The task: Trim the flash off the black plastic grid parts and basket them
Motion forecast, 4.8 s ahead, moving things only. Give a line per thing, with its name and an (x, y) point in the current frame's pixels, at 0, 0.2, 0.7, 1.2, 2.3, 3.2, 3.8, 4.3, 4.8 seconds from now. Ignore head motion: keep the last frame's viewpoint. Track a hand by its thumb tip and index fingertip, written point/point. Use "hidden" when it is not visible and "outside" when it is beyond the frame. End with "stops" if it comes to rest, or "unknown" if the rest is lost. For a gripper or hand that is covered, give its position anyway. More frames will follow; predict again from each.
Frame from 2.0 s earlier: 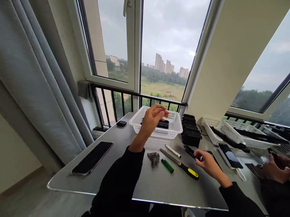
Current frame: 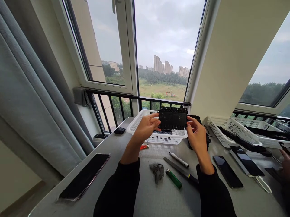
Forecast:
black plastic grid part: (173, 119) (173, 119) (173, 119) (173, 119) (172, 116) (172, 117) (179, 119) stops
green lighter: (174, 178) (174, 178) (174, 178) (174, 178) (171, 174) (176, 126) (175, 131) (179, 132) (175, 135)
left hand: (164, 122)/(163, 116) (164, 121)/(163, 116) (163, 122)/(163, 115) (163, 122)/(163, 115) (162, 121)/(161, 113) (166, 121)/(164, 114) (170, 123)/(168, 117) (170, 124)/(167, 118) (171, 126)/(171, 121)
right hand: (188, 125)/(185, 117) (188, 125)/(185, 118) (188, 126)/(185, 118) (187, 126)/(184, 118) (174, 178)/(171, 177) (168, 126)/(171, 128) (177, 121)/(175, 132) (180, 124)/(178, 136) (177, 126)/(176, 137)

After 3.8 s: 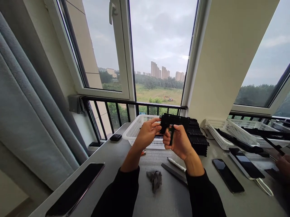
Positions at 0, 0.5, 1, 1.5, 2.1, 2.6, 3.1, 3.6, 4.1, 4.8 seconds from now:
black plastic grid part: (174, 122) (175, 121) (176, 122) (176, 125) (173, 123) (171, 123) (175, 123) (170, 119) (171, 121) (171, 128)
green lighter: (171, 135) (174, 136) (171, 139) (170, 137) (177, 135) (185, 132) (177, 135) (180, 135) (189, 126) (187, 126)
left hand: (166, 127)/(164, 121) (166, 128)/(163, 122) (167, 130)/(167, 125) (165, 132)/(169, 129) (161, 128)/(164, 122) (159, 127)/(160, 122) (163, 129)/(165, 122) (161, 125)/(160, 118) (167, 129)/(162, 117) (166, 127)/(162, 126)
right hand: (173, 125)/(171, 136) (175, 128)/(174, 140) (172, 130)/(172, 141) (171, 131)/(170, 138) (179, 127)/(179, 135) (188, 125)/(187, 132) (179, 127)/(179, 134) (177, 124)/(179, 132) (178, 124)/(185, 125) (179, 125)/(182, 128)

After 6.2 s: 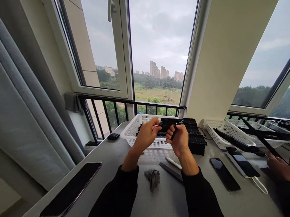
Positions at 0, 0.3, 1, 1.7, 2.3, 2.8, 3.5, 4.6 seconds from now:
black plastic grid part: (169, 125) (171, 125) (163, 115) (165, 119) (172, 123) (174, 124) (169, 123) (164, 116)
green lighter: (174, 133) (171, 134) (181, 126) (188, 125) (166, 137) (169, 136) (182, 132) (187, 125)
left hand: (161, 127)/(158, 129) (162, 128)/(161, 129) (161, 121)/(148, 115) (159, 122)/(155, 120) (161, 125)/(160, 123) (162, 125)/(163, 126) (157, 123)/(156, 123) (158, 123)/(152, 118)
right hand: (176, 126)/(174, 131) (172, 126)/(170, 132) (167, 127)/(177, 124) (180, 123)/(184, 124) (166, 128)/(165, 138) (171, 128)/(170, 135) (184, 125)/(184, 131) (176, 122)/(184, 124)

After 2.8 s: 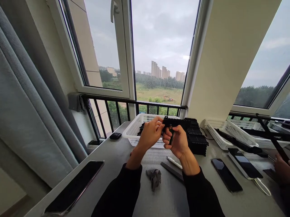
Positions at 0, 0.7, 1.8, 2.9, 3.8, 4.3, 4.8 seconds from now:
black plastic grid part: (175, 124) (170, 123) (166, 116) (169, 124) (170, 123) stops
green lighter: (171, 135) (184, 132) (188, 125) (182, 124) (177, 132) (181, 129) (184, 133)
left hand: (164, 125)/(164, 125) (159, 123)/(158, 122) (159, 122)/(153, 117) (163, 125)/(158, 126) (164, 126)/(161, 127) (162, 124)/(159, 125) (164, 124)/(157, 122)
right hand: (172, 128)/(172, 135) (186, 124)/(186, 131) (178, 122)/(185, 123) (177, 123)/(176, 128) (176, 126)/(176, 133) (182, 121)/(180, 130) (180, 124)/(181, 126)

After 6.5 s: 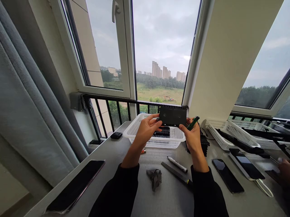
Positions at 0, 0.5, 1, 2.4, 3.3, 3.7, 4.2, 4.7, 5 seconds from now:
black plastic grid part: (173, 116) (172, 116) (175, 117) (172, 116) (164, 139) (164, 150) (163, 156) (162, 152) (158, 149)
green lighter: (193, 124) (193, 124) (170, 136) (182, 131) (174, 172) (171, 189) (174, 192) stops
left hand: (164, 122)/(162, 115) (163, 123)/(160, 116) (166, 125)/(164, 119) (162, 122)/(160, 117) (152, 145)/(154, 146) (150, 154)/(155, 156) (150, 150)/(153, 151) (157, 150)/(154, 143) (153, 148)/(149, 142)
right hand: (181, 125)/(189, 123) (184, 120)/(186, 124) (170, 127)/(170, 137) (181, 121)/(182, 130) unknown

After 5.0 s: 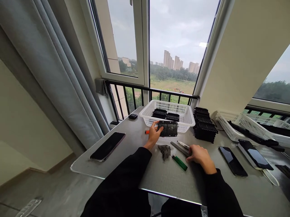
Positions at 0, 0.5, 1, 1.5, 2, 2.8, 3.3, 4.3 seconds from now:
black plastic grid part: (167, 129) (168, 130) (164, 124) (171, 129) (178, 136) (175, 134) stops
metal file with yellow-black handle: (189, 156) (190, 155) (192, 143) (192, 137) (184, 141) (189, 138) (188, 138) (191, 138)
left hand: (164, 127)/(160, 122) (164, 127)/(161, 123) (161, 124)/(158, 119) (167, 128)/(162, 123) (174, 135)/(169, 130) (171, 133)/(166, 127) stops
right hand: (189, 161)/(190, 155) (190, 158)/(190, 156) (189, 142)/(188, 147) (191, 135)/(191, 143) (183, 138)/(186, 145) (188, 136)/(190, 143) stops

